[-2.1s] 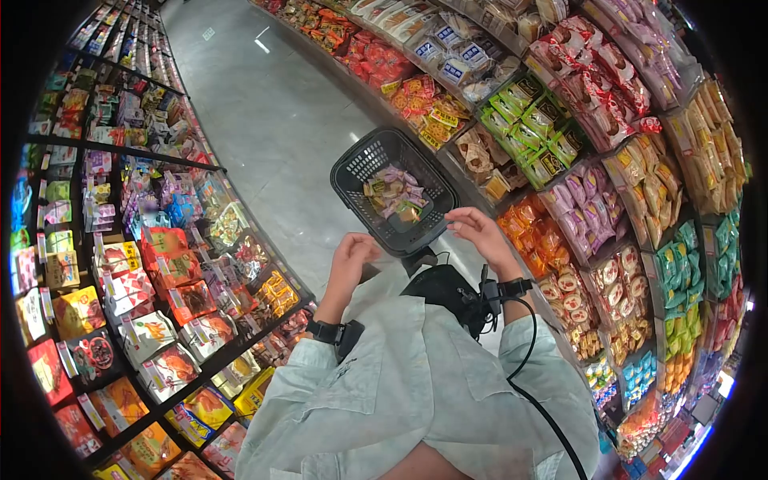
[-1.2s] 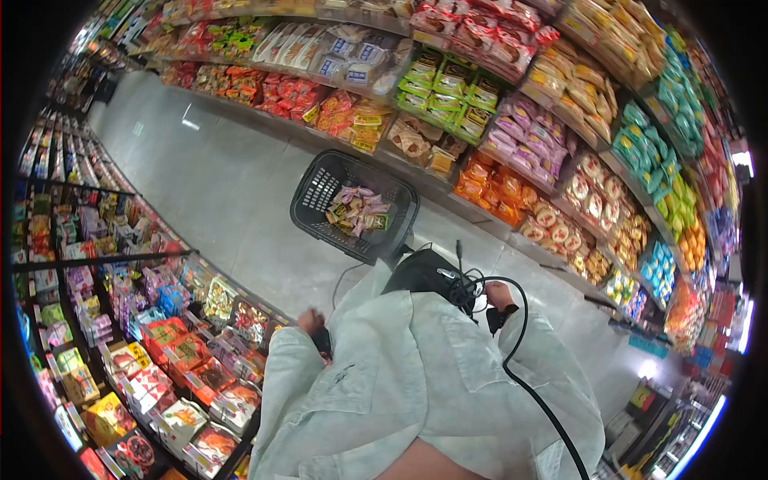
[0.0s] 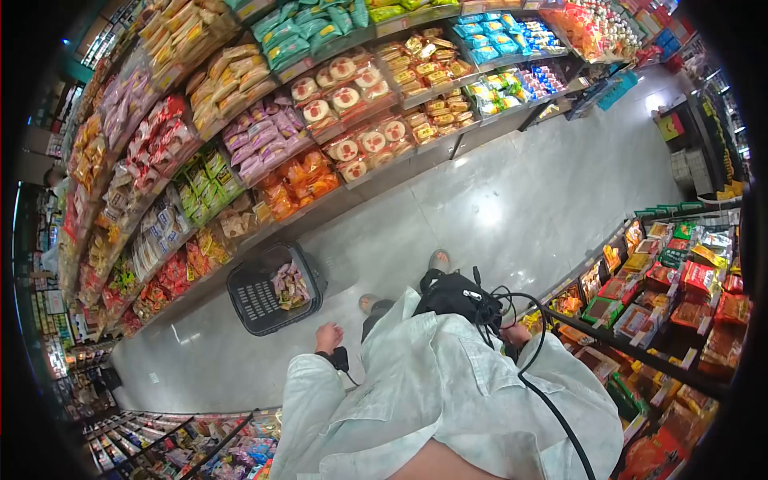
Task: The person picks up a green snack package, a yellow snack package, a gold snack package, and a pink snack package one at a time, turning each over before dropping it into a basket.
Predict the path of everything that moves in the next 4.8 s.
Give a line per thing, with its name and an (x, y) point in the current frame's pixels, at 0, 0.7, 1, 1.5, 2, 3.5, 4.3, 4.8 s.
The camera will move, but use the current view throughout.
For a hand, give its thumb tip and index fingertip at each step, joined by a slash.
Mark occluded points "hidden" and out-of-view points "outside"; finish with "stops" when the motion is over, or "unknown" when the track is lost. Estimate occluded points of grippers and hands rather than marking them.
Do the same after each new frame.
yellow snack packet with red ends: hidden hidden (404, 58) (404, 58) (409, 42) (439, 85) (445, 237) (363, 379)
left hand: (334, 321)/(335, 323) (368, 233)/(371, 235) (353, 242)/(357, 245) (392, 117)/(390, 116) (407, 61)/(384, 63) (428, 116)/(424, 112) (429, 266)/(426, 268) (382, 380)/(378, 377)
right hand: (499, 328)/(501, 334) (520, 230)/(518, 226) (524, 218)/(524, 222) (495, 135)/(493, 137) (435, 54)/(429, 55) (474, 107)/(473, 104) (466, 235)/(463, 231) (390, 343)/(387, 339)

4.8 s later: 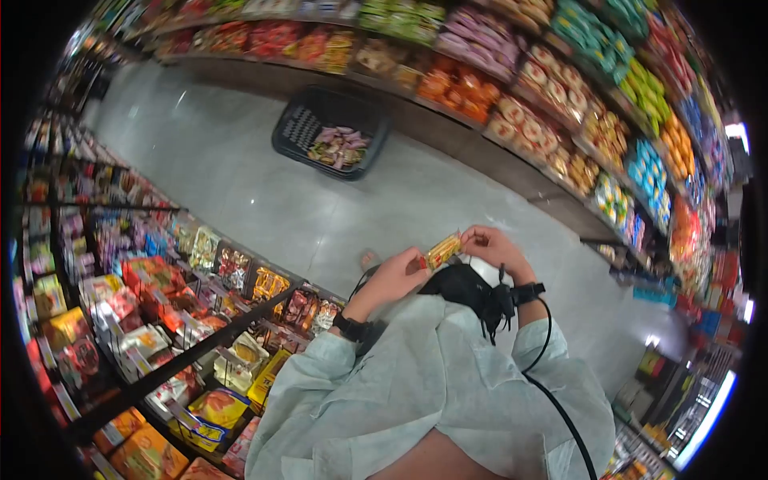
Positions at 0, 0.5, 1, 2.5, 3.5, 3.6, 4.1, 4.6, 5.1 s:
yellow snack packet with red ends: (443, 251) (309, 202) (281, 93) hidden hidden hidden hidden hidden hidden
left hand: (428, 272)/(422, 267) (309, 222)/(313, 217) (281, 131)/(277, 126) (305, 99)/(309, 106) (460, 215)/(462, 219) (476, 215)/(476, 221) (550, 202)/(548, 207) (578, 194)/(575, 198) (595, 193)/(593, 196)
right hand: (463, 249)/(462, 245) (356, 199)/(353, 196) (311, 103)/(308, 102) (339, 195)/(348, 195) (471, 315)/(471, 310) (482, 325)/(481, 320) (540, 325)/(537, 321) (599, 313)/(589, 301) (610, 292)/(609, 285)

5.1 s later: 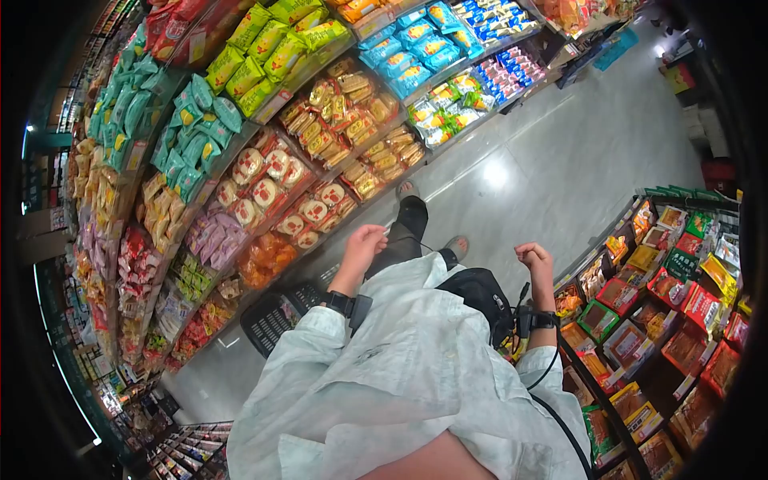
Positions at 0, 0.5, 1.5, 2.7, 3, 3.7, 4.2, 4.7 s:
gold snack packet: hidden (338, 110) (414, 165) (288, 267) (272, 272) (266, 337) (263, 380) (227, 385)
left hand: (380, 232)/(384, 230) (347, 121)/(330, 114) (413, 180)/(412, 172) (295, 277)/(302, 263) (282, 282)/(284, 270) (276, 351)/(270, 347) (268, 390)/(270, 382) (242, 398)/(243, 393)
right hand: (526, 255)/(518, 251) (525, 190)/(520, 188) (485, 153)/(476, 137) (304, 279)/(269, 257) (283, 281)/(251, 270) (266, 324)/(260, 324) (256, 370)/(254, 368) (217, 367)/(216, 365)

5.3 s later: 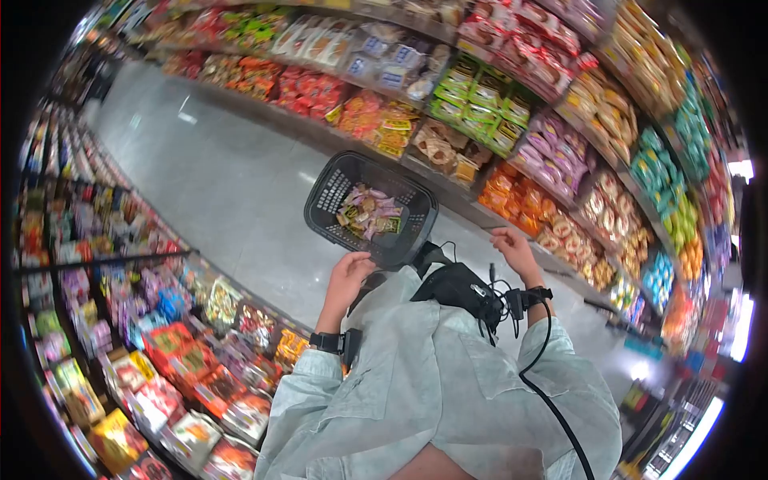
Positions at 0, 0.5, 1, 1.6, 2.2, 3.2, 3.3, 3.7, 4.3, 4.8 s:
yellow and gold snack packet: hidden hidden hidden hidden (653, 277) (652, 270) (652, 269) (654, 272) (665, 308) (652, 350)
left hand: (367, 264)/(369, 256) (393, 279)/(396, 276) (460, 306)/(460, 303) (546, 340)/(543, 335) (604, 300)/(601, 300) (629, 267)/(625, 266) (629, 266)/(625, 265) (625, 263)/(622, 262) (627, 290)/(624, 287) (634, 337)/(634, 327)
right hand: (496, 241)/(493, 234) (498, 353)/(496, 346) (510, 372)/(506, 369) (543, 383)/(540, 383) (591, 365)/(588, 365) (638, 279)/(635, 277) (638, 279)/(634, 279) (640, 280)/(638, 279) (647, 323)/(647, 324) (635, 357)/(636, 356)

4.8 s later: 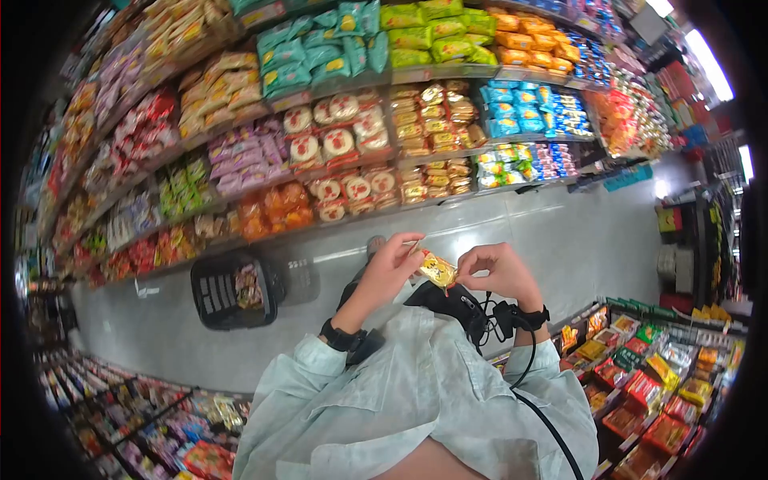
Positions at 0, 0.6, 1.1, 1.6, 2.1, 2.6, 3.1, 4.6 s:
yellow and gold snack packet: (437, 270) (356, 372) (247, 435) (213, 445) (159, 395) hidden hidden hidden
left hand: (422, 258)/(423, 240) (351, 361)/(338, 350) (262, 416)/(261, 413) (232, 429)/(233, 427) (188, 394)/(192, 391) (162, 360)/(166, 357) (162, 361)/(165, 360) (231, 298)/(236, 298)
right hand: (462, 282)/(465, 277) (391, 340)/(385, 331) (280, 403)/(274, 396) (231, 421)/(227, 412) (179, 373)/(173, 366) (163, 319)/(163, 315) (168, 343)/(167, 337) (315, 325)/(314, 312)

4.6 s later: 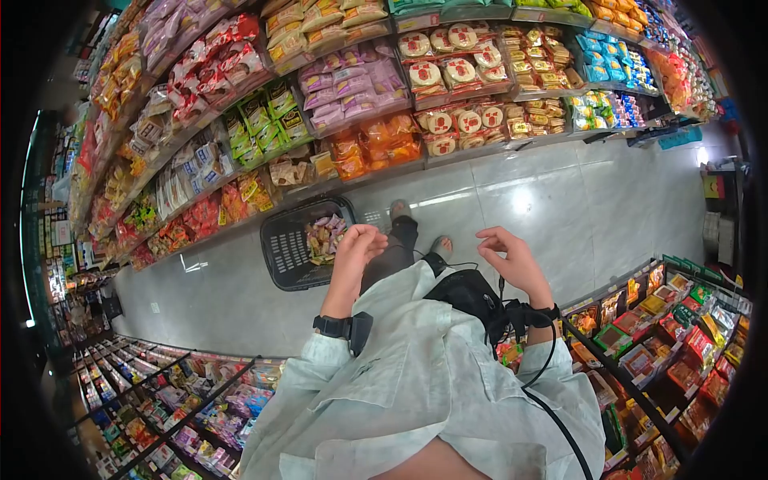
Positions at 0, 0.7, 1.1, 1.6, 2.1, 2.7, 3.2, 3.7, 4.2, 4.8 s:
pink snack packet: (328, 119) (315, 99) (313, 99) (440, 117) (471, 216) (369, 383) (327, 393) (268, 340) (240, 294) hidden
left hand: (369, 231)/(375, 231) (334, 93)/(339, 102) (336, 93)/(342, 96) (407, 141)/(415, 150) (455, 249)/(453, 254) (382, 390)/(377, 387) (344, 396)/(333, 394) (276, 353)/(276, 351) (255, 323)/(253, 317) (246, 321)/(247, 315)
right hand: (483, 251)/(480, 236) (500, 165)/(500, 150) (491, 134)/(489, 121) (471, 135)/(465, 127) (491, 211)/(484, 203) (391, 362)/(386, 348) (344, 385)/(334, 374) (270, 328)/(278, 321) (255, 293)/(252, 281) (277, 335)/(278, 321)

